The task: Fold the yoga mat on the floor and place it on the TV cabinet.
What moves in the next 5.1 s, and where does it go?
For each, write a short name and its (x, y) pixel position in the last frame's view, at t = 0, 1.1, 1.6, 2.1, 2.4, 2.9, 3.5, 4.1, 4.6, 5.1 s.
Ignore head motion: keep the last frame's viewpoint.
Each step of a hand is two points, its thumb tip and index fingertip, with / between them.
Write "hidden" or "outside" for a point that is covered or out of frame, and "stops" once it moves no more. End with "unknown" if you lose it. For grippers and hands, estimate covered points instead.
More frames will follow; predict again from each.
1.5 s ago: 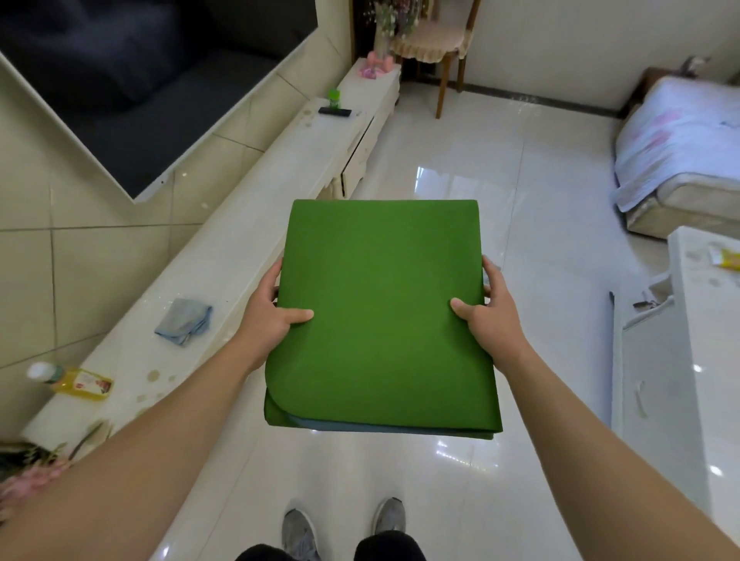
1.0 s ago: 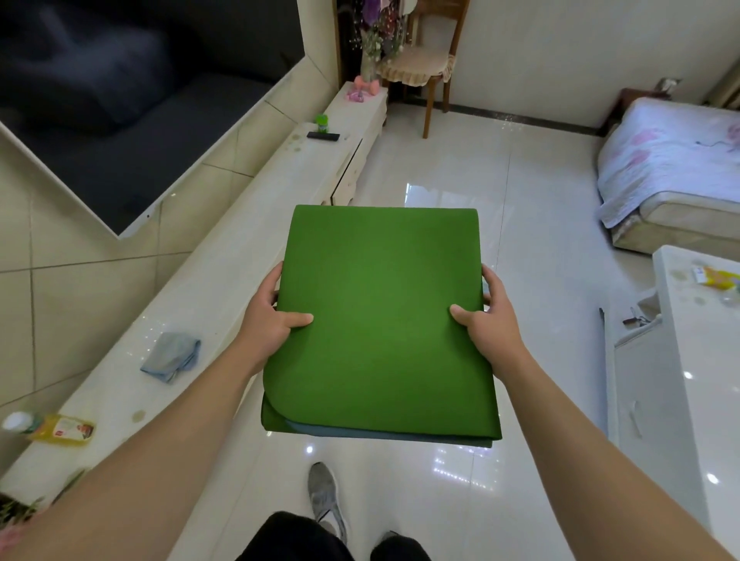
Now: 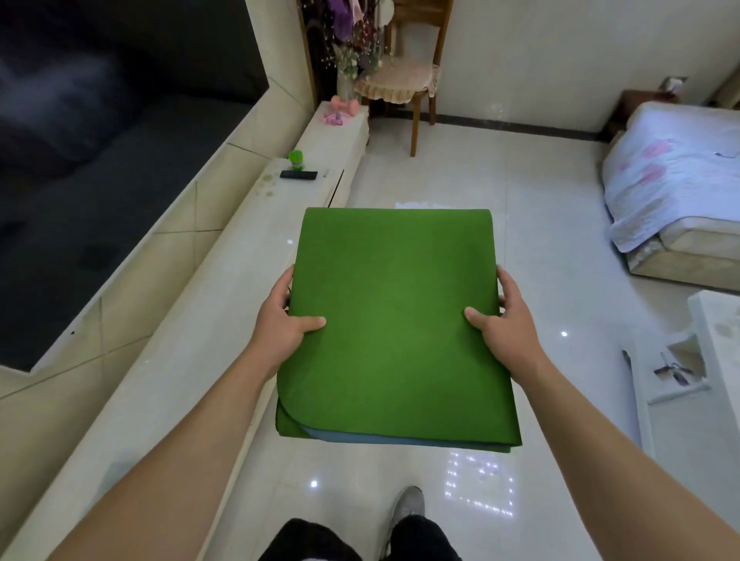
folded green yoga mat: (399, 326) (391, 126) (389, 80) (381, 44) (381, 40) (353, 44) (333, 87) (326, 122) (324, 137) (324, 144)
left hand: (323, 321)/(301, 263) (344, 136)/(331, 102) (348, 93)/(334, 66) (347, 58)/(337, 33) (349, 52)/(338, 32) (324, 51)/(313, 34) (307, 90)/(300, 78) (302, 124)/(296, 113) (299, 139)/(294, 127) (300, 146)/(295, 134)
right hand: (467, 309)/(491, 262) (436, 126)/(450, 95) (426, 80)/(436, 52) (413, 46)/(421, 17) (411, 43)/(414, 16) (380, 45)/(384, 28) (356, 88)/(361, 76) (345, 123)/(350, 110) (340, 137)/(348, 126) (341, 144)/(348, 133)

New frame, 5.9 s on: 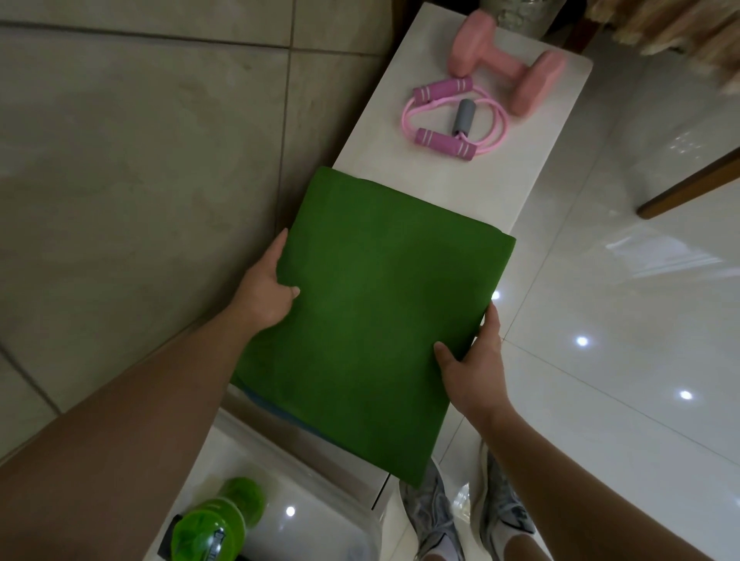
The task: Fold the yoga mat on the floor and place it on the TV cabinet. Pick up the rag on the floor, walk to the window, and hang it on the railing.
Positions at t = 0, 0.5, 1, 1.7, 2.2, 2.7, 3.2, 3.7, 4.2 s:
folded green yoga mat: (373, 320) (372, 324) (406, 390) (406, 390) (406, 390) (406, 390) (406, 390) hidden hidden
left hand: (295, 288)/(286, 227) (299, 287)/(269, 229) (315, 281)/(284, 233) unknown
right hand: (436, 344)/(481, 295) (439, 341)/(490, 290) (497, 348)/(542, 286) unknown

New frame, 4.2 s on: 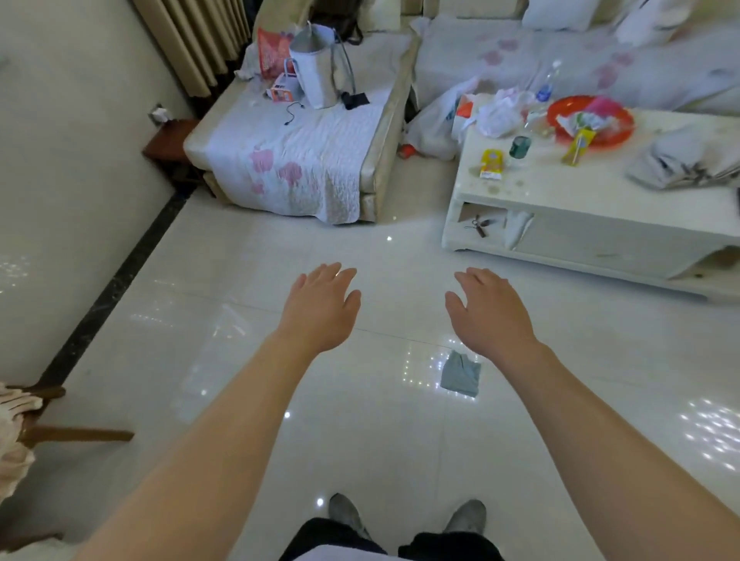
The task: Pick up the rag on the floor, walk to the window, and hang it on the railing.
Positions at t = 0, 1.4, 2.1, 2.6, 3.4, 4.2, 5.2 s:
gray-blue rag: (460, 375) (460, 375) (460, 375) (460, 375) (460, 375) (465, 374) (480, 331)
left hand: (354, 289)/(352, 265) (522, 201)/(508, 192) (497, 276)/(482, 269) (473, 325)/(462, 318) (466, 366)/(459, 363) (464, 373)/(460, 369) (481, 323)/(477, 323)
right hand: (454, 290)/(460, 278) (621, 201)/(617, 196) (557, 262)/(550, 256) (517, 309)/(511, 302) (493, 343)/(489, 338) (494, 344)/(490, 339) (520, 306)/(517, 305)

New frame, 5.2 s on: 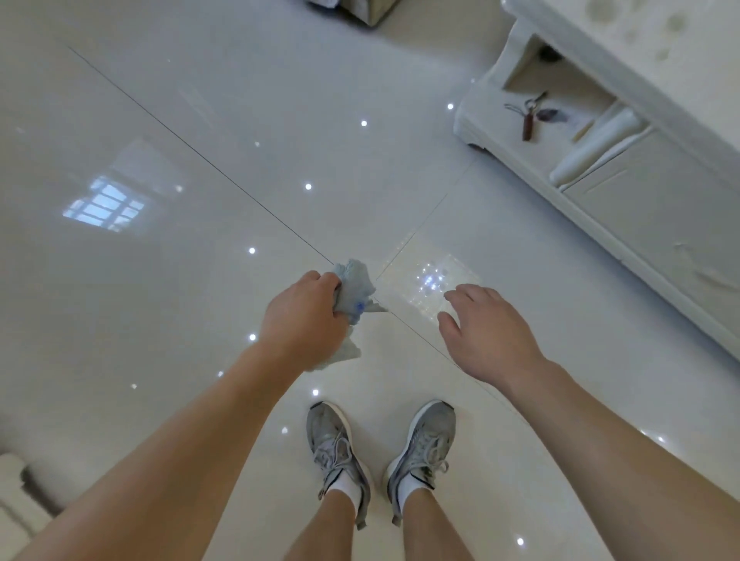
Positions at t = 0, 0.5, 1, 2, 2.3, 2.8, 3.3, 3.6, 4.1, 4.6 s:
gray-blue rag: (350, 310) (285, 237) hidden hidden hidden hidden hidden hidden hidden hidden
left hand: (340, 303)/(336, 297) (245, 226)/(257, 211) unknown
right hand: (447, 310)/(452, 300) (595, 192)/(562, 176) unknown

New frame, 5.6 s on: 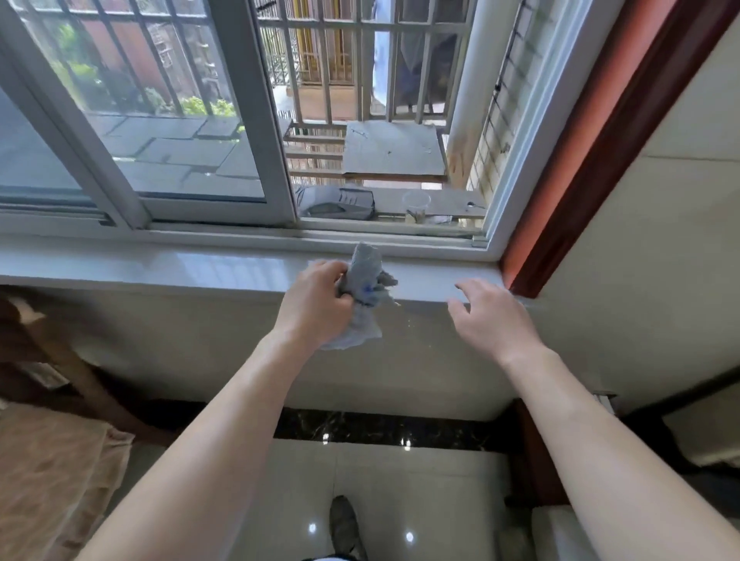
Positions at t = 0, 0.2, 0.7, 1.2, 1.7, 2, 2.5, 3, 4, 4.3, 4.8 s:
gray-blue rag: (362, 294) (359, 250) (374, 166) (382, 95) (383, 27) (384, 10) (387, 16) (398, 38) (394, 39) (397, 37) (401, 42)
left hand: (341, 294)/(353, 279) (340, 250)/(354, 238) (360, 163)/(370, 154) (367, 94)/(376, 86) (368, 27)/(378, 14) (372, 10)/outside (380, 19)/(383, 5) (398, 38)/(400, 13) (364, 12)/(368, 27) (347, 10)/(353, 30) (349, 15)/(341, 4)
right hand: (455, 297)/(458, 289) (440, 252)/(445, 249) (430, 161)/(433, 159) (430, 97)/(432, 98) (432, 20)/(432, 22) (430, 0)/(432, 10) outside (401, 15)/(397, 11) (430, 9)/(429, 13) (451, 4)/(449, 12) (463, 7)/(461, 15)

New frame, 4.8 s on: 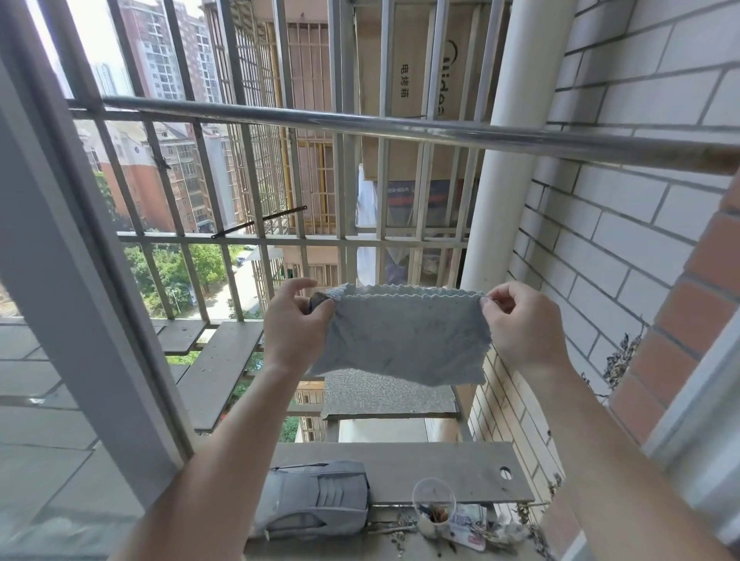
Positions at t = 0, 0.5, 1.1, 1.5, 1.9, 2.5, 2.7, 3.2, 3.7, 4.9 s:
gray-blue rag: (404, 333) (408, 340) (404, 340) (395, 348) (403, 326) (428, 211) (436, 174) (452, 143) (450, 166) (437, 179)
left hand: (330, 298)/(319, 284) (324, 304)/(335, 284) (320, 289)/(326, 282) (311, 277)/(317, 264) (314, 246)/(320, 240) (333, 105)/(338, 100) (348, 63)/(358, 55) (378, 33)/(390, 32) (392, 74)/(404, 79) (367, 117)/(380, 113)
right hand: (487, 296)/(484, 304) (487, 299)/(472, 292) (490, 287)/(481, 292) (494, 276)/(482, 278) (510, 254)/(499, 255) (558, 86)/(542, 86) (579, 37)/(559, 43) (593, 17)/(579, 22) (569, 83)/(556, 89) (528, 122)/(527, 130)

